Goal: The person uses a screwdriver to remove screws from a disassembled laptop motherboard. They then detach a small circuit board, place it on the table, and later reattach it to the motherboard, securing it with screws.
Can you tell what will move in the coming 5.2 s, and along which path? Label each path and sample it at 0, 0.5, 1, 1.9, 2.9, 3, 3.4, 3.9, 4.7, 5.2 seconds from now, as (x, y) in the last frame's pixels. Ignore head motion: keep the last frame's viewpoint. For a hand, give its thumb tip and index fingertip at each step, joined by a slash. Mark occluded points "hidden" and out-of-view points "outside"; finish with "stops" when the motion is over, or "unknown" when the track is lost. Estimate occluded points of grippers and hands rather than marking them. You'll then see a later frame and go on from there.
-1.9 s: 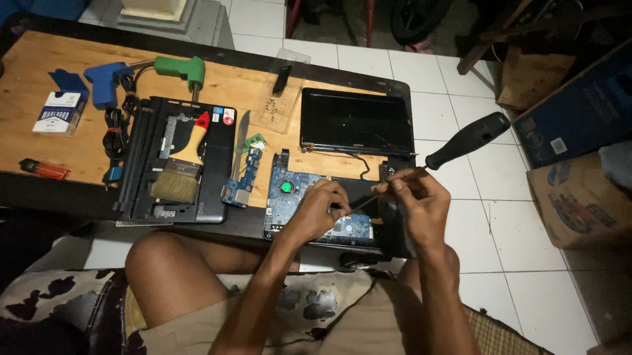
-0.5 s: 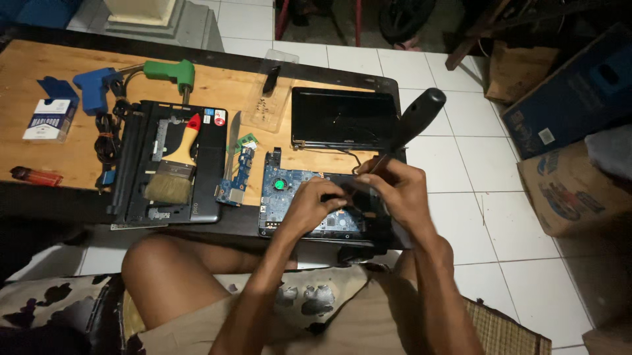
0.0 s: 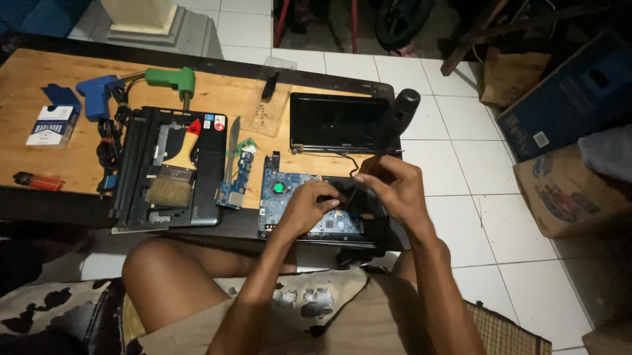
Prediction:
long black-handled screwdriver: (382, 150) (420, 150) (426, 173) (427, 190) stops
left hand: (341, 205)/(342, 199) (340, 213)/(343, 205) (291, 180)/(292, 173) (306, 172)/(315, 176) (319, 172)/(324, 172) (318, 176)/(323, 172) stops
right hand: (353, 176)/(362, 175) (380, 171)/(385, 166) (395, 179)/(400, 182) (407, 193)/(409, 196) stops

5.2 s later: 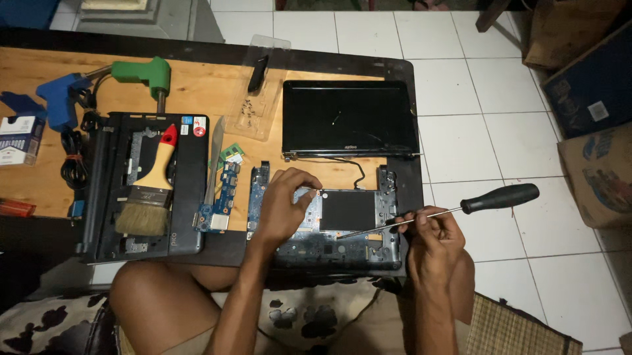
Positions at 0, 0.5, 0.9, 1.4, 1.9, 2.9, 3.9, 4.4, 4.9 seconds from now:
long black-handled screwdriver: (444, 212) (450, 212) (430, 204) (431, 201) (431, 199) (434, 197) (430, 198) stops
left hand: (316, 194)/(320, 189) (319, 200)/(322, 191) (316, 196)/(322, 191) (319, 196)/(324, 191) (314, 192)/(316, 191) (310, 185)/(310, 186) (304, 188)/(308, 184) (310, 194)/(311, 194) (310, 194)/(313, 190)
right hand: (422, 213)/(423, 213) (424, 214)/(427, 212) (400, 199)/(404, 199) (408, 195)/(410, 194) (412, 194)/(413, 193) (418, 192)/(419, 190) (410, 193)/(410, 192) (398, 196)/(399, 194) (401, 194)/(401, 192)

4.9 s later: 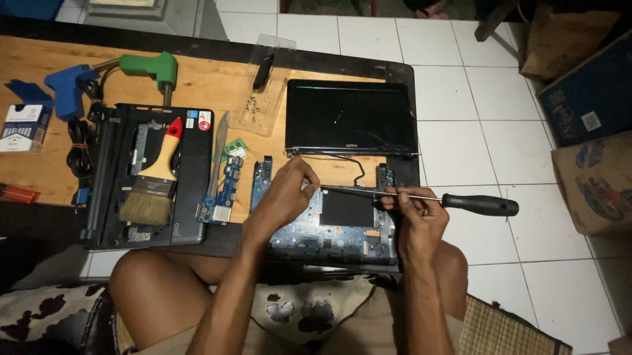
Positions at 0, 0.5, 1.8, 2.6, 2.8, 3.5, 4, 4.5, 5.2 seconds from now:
long black-handled screwdriver: (426, 197) (426, 197) (427, 196) (429, 185) (424, 183) (377, 124) (359, 116) (344, 115) (353, 118)
left hand: (313, 189)/(316, 186) (313, 185)/(317, 185) (315, 188)/(315, 186) (318, 186)/(321, 184) (319, 186)/(321, 183) (318, 184)/(321, 181) (312, 176)/(320, 172) (333, 175)/(337, 171) (304, 208)/(314, 197)
right hand: (402, 192)/(402, 190) (403, 191)/(403, 190) (407, 190)/(408, 189) (386, 181)/(387, 180) (379, 181)/(380, 180) (344, 153)/(340, 157) (326, 151)/(335, 146) (325, 151)/(323, 129) (317, 155)/(321, 142)

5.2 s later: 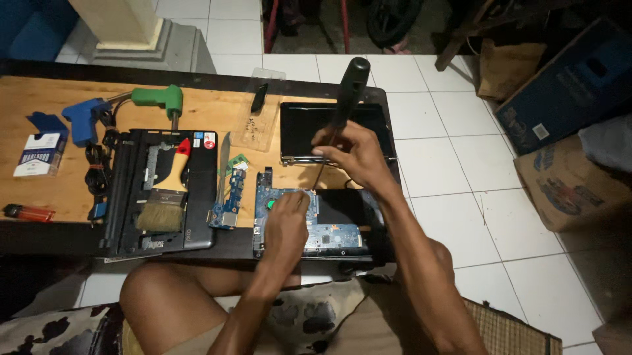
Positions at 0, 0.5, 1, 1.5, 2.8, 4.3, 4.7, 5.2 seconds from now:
long black-handled screwdriver: (339, 123) (326, 134) (324, 129) (334, 131) (333, 126) (425, 201) (404, 203) (401, 215)
left hand: (300, 212)/(309, 202) (304, 220)/(315, 201) (320, 171)/(325, 163) (324, 176)/(333, 170) (288, 229)/(286, 205) (321, 209)/(305, 190) (313, 206)/(303, 191) (321, 267)/(304, 222)
right hand: (312, 155)/(314, 144) (306, 165)/(310, 161) (306, 163)/(319, 160) (317, 140)/(330, 114) (321, 130)/(325, 111) (423, 194)/(415, 202) (400, 202)/(392, 208) (409, 209)/(397, 214)

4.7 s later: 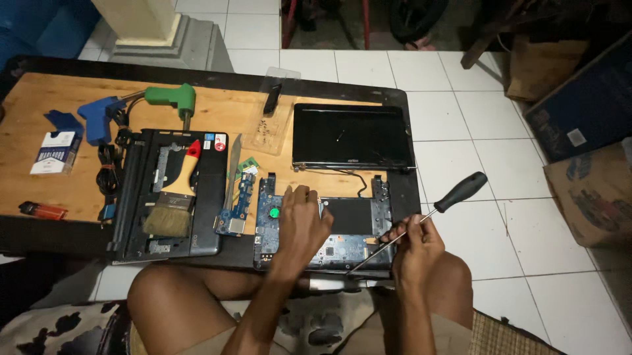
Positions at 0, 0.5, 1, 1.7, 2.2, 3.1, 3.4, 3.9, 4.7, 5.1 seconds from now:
long black-handled screwdriver: (423, 219) (424, 232) (418, 229) (392, 233) (288, 237) (231, 198) (235, 198) (235, 208) stops
small blue circuit board with ports: (239, 205) (239, 205) (239, 205) (239, 205) (198, 230) (228, 246) (230, 249) (254, 248) (338, 228) (319, 217)
left hand: (325, 213)/(315, 197) (330, 277)/(315, 230) (305, 282)/(314, 271) (220, 228)/(207, 225) (175, 267)/(185, 258) (213, 288)/(220, 280) (211, 289)/(221, 282) (244, 283)/(244, 278) (339, 270)/(332, 262) (333, 255)/(330, 262)
right hand: (419, 215)/(409, 221) (427, 224)/(414, 229) (417, 222)/(409, 238) (384, 237)/(373, 254) (275, 239)/(283, 242) (224, 212)/(234, 222) (269, 224)/(238, 207) (282, 243)/(272, 236) (353, 238)/(343, 226) (351, 246)/(350, 248)

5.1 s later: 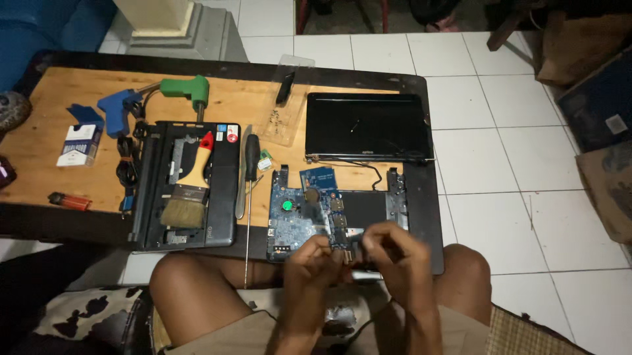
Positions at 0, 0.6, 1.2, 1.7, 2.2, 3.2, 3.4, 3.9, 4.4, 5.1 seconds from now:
small blue circuit board with ports: (331, 212) (338, 211) (342, 209) (200, 236) (188, 249) (187, 254) (189, 254) (210, 238) (278, 194) (286, 202)
metal table knife: (243, 172) (243, 172) (243, 172) (243, 172) (239, 166) (230, 176) (238, 151) (307, 196) (269, 242) (288, 239)
left hand: (344, 251)/(342, 257) (342, 244)/(345, 250) (341, 244)/(339, 252) (216, 274)/(219, 276) (204, 286)/(203, 284) (202, 287)/(206, 288) (204, 291)/(204, 288) (207, 275)/(218, 274) (254, 234)/(260, 216) (283, 232)/(293, 241)
right hand: (363, 242)/(362, 243) (365, 246)/(367, 257) (354, 249)/(360, 271) (268, 231)/(263, 235) (248, 230)/(232, 206) (217, 201)/(219, 195) (231, 210)/(246, 189) (288, 232)/(271, 229) (280, 254)/(280, 268) (296, 258)/(294, 271)

